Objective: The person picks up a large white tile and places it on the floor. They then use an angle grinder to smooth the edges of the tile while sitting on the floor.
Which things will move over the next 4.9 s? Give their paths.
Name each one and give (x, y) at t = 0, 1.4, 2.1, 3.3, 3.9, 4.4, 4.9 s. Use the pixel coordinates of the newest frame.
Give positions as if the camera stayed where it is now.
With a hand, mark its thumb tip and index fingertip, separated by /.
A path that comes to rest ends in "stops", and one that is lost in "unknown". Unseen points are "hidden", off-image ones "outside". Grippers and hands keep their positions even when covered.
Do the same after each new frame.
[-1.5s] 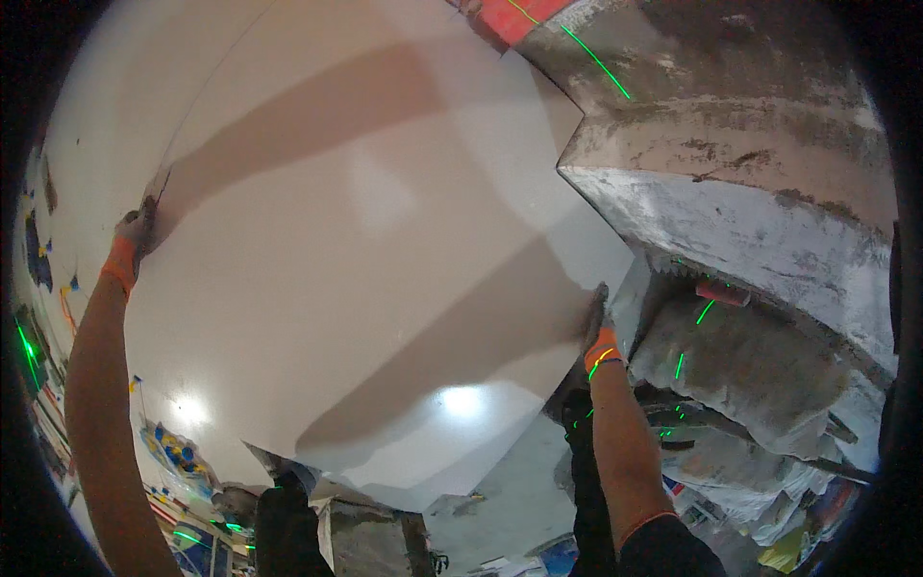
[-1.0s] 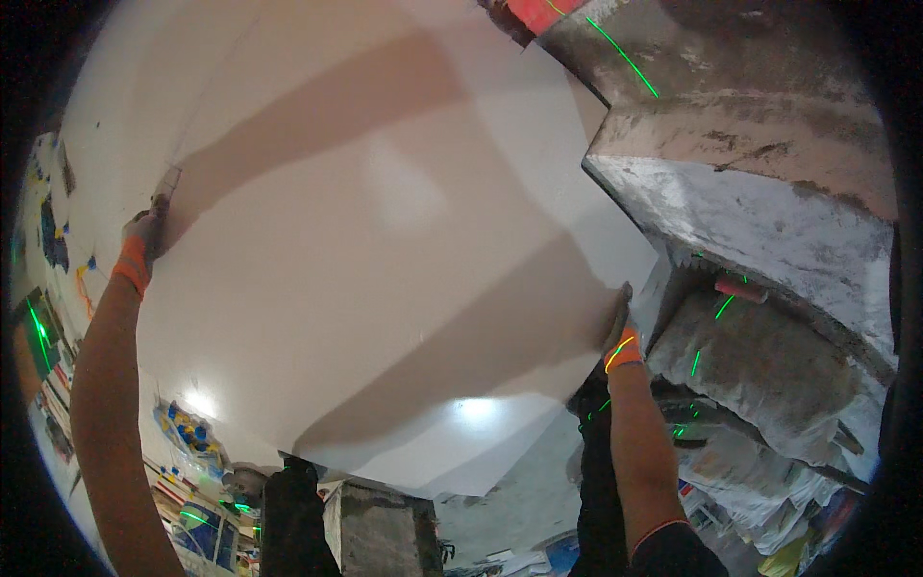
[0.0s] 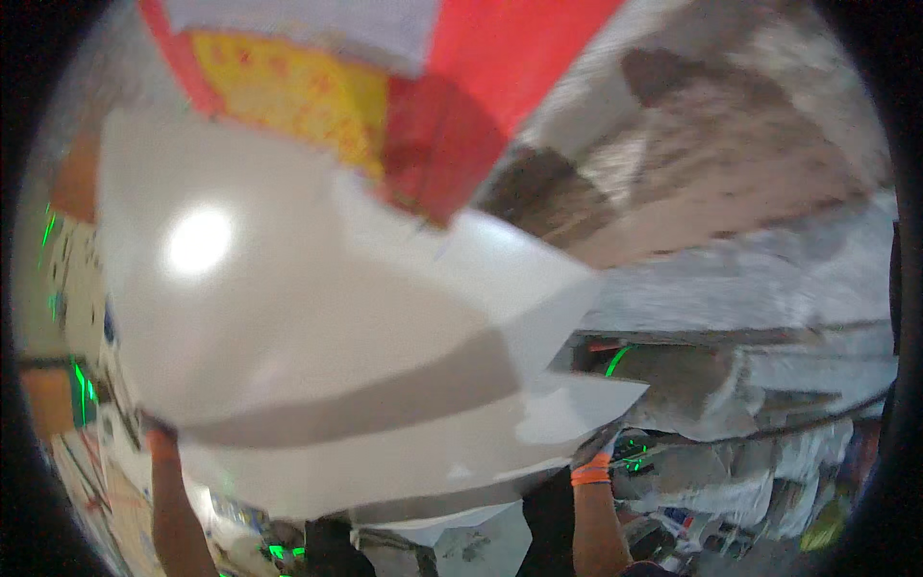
large white notched tile: (317, 332) (817, 425) (776, 542) outside outside outside outside
left hand: (142, 390)/(159, 390) (752, 347)/(725, 356) (752, 478)/(733, 478) outside (681, 572)/(675, 567) (671, 570)/(667, 567) outside

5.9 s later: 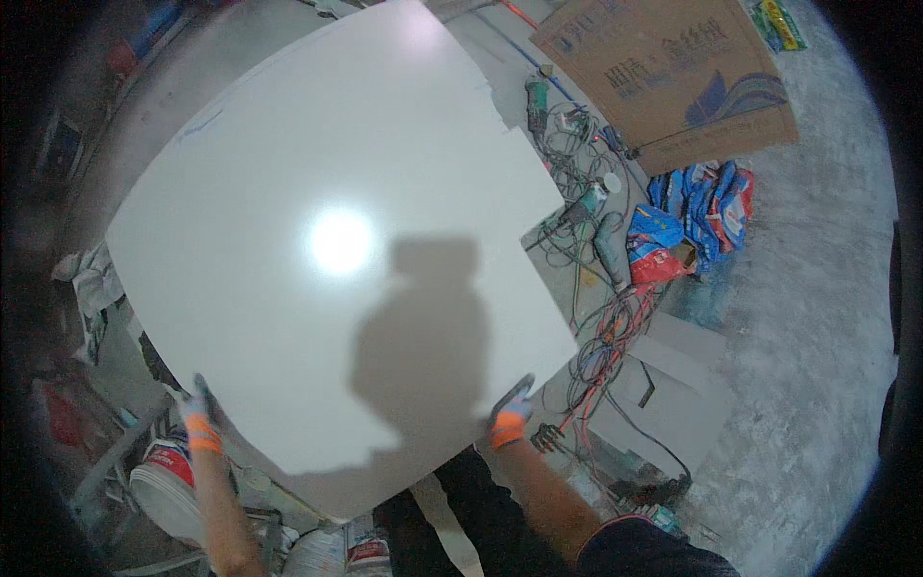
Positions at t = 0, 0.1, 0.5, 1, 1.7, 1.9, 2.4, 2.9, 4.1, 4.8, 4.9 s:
large white notched tile: (339, 252) (339, 259) (333, 253) (344, 232) (329, 219) (328, 225) (345, 217) (350, 240) stops
teal angle grinder with orange pad: (588, 203) (588, 203) (588, 203) (588, 203) (588, 203) (588, 203) (599, 201) (688, 172) (693, 224) (667, 188) (659, 185)
left hand: (195, 375)/(182, 381) (173, 348)/(166, 355) (154, 296)/(137, 301) (386, 300)/(348, 281) (372, 299)/(337, 280) (366, 310)/(336, 287) (369, 303)/(339, 287) (373, 278)/(343, 264) (623, 251)/(601, 218) (592, 251)/(569, 226) (576, 264)/(559, 236)
right hand: (524, 379)/(511, 396) (504, 405)/(486, 419) (457, 427)/(433, 430) (554, 407)/(550, 402) (579, 301)/(579, 295) (556, 243)/(561, 241) (565, 213)/(563, 211) (659, 164)/(651, 153) (629, 182)/(616, 176) (585, 180)/(568, 171) (581, 180)/(568, 176)

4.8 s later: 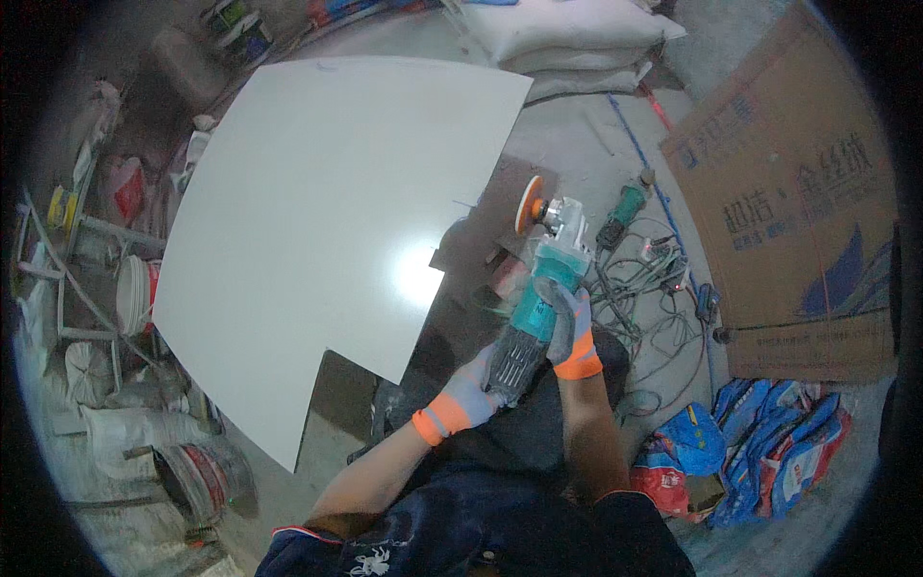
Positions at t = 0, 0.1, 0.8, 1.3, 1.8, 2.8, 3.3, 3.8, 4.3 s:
large white notched tile: (317, 224) (317, 224) (341, 224) (345, 229) (346, 226) (350, 223) (349, 223) (349, 224) hidden
teal angle grinder with orange pad: (544, 296) (539, 286) (469, 241) (455, 214) (493, 238) (484, 211) (469, 210) (498, 222) (479, 172)
left hand: (517, 393)/(510, 344) (486, 394)/(486, 346) (290, 199)/(263, 190) stops
right hand: (542, 284)/(537, 268) (544, 286)/(534, 275) (527, 288)/(528, 275) (529, 262)/(525, 259) (526, 287)/(546, 258) (523, 267)/(537, 240) (521, 272)/(537, 244) (535, 274)/(545, 249) (536, 229)/(536, 213)

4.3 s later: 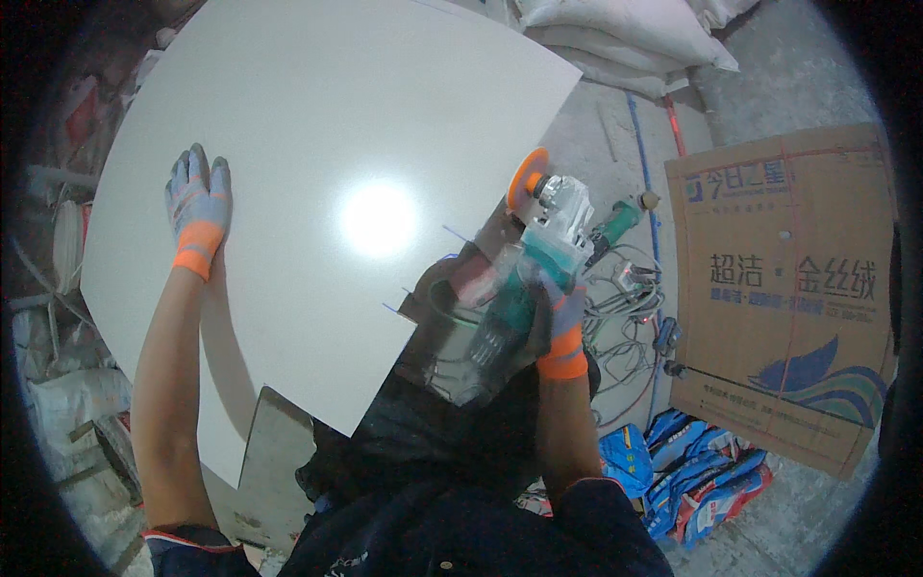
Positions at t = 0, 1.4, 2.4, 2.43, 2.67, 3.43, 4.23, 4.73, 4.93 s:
teal angle grinder with orange pad: (531, 274) (582, 193) (547, 219) (550, 214) (565, 183) (579, 182) (580, 185) (544, 244) (542, 230)
right hand: (537, 270)/(539, 244) (594, 164)/(583, 160) (574, 195)/(546, 185) (577, 189)/(548, 180) (590, 156)/(558, 148) (602, 151)/(573, 145) (601, 160)/(570, 152) (566, 230)/(535, 213) (564, 211)/(535, 193)

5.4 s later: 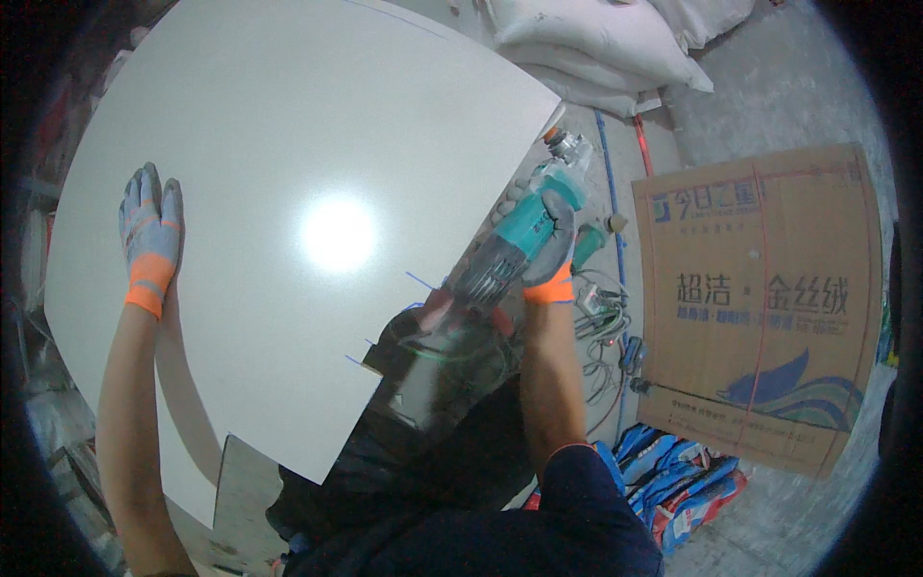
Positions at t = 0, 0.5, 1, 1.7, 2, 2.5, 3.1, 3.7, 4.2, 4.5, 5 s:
large white notched tile: (274, 216) (275, 217) (273, 216) (273, 212) (273, 210) (272, 207) (265, 212) (259, 208) (255, 206) (261, 210) (262, 214)
teal angle grinder with orange pad: (531, 224) (537, 213) (529, 236) (540, 224) (545, 221) (540, 228) (506, 280) (506, 231) (499, 261) (489, 284) (523, 234)
right hand: (557, 199)/(520, 189) (562, 186)/(531, 174) (553, 211)/(523, 194) (565, 192)/(533, 181) (575, 191)/(541, 178) (565, 206)/(529, 190) (531, 261)/(513, 239) (534, 204)/(511, 190) (531, 233)/(504, 215) (515, 253)/(493, 236) (551, 203)/(526, 194)

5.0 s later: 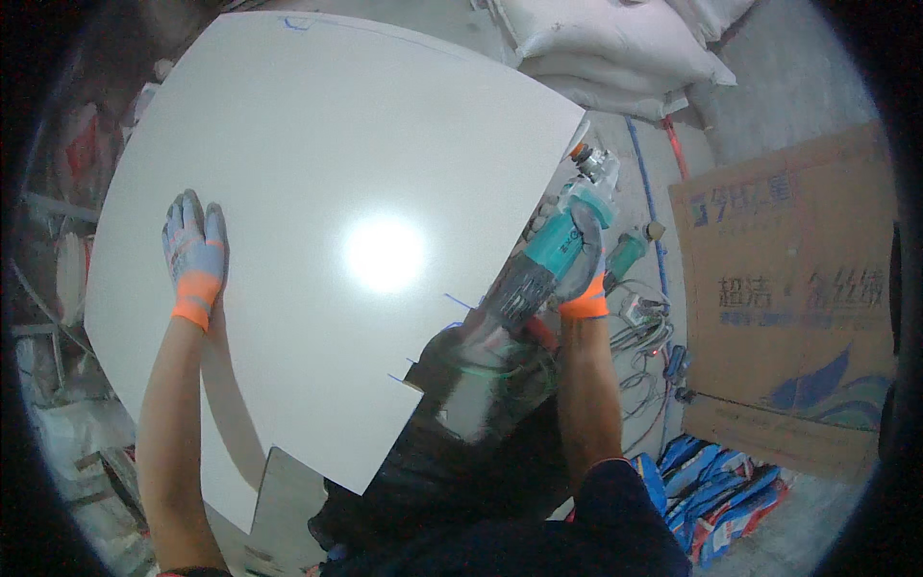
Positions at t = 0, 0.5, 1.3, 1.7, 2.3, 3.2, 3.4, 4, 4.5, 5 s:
teal angle grinder with orange pad: (558, 242) (573, 218) (578, 231) (578, 241) (534, 276) (549, 235) (547, 242) (545, 260) (540, 272) (554, 246)
left hand: (211, 212)/(184, 193) (212, 213)/(185, 193) (212, 212)/(185, 194) (209, 208)/(179, 189) (217, 191)/(192, 175) unknown
right hand: (583, 211)/(559, 204) (599, 182)/(574, 177) (605, 195)/(575, 186) (606, 205)/(575, 196) (562, 251)/(531, 237) (573, 203)/(553, 197) (580, 211)/(547, 202) (568, 241)/(545, 222) (565, 244)/(536, 228) (579, 216)/(554, 206)

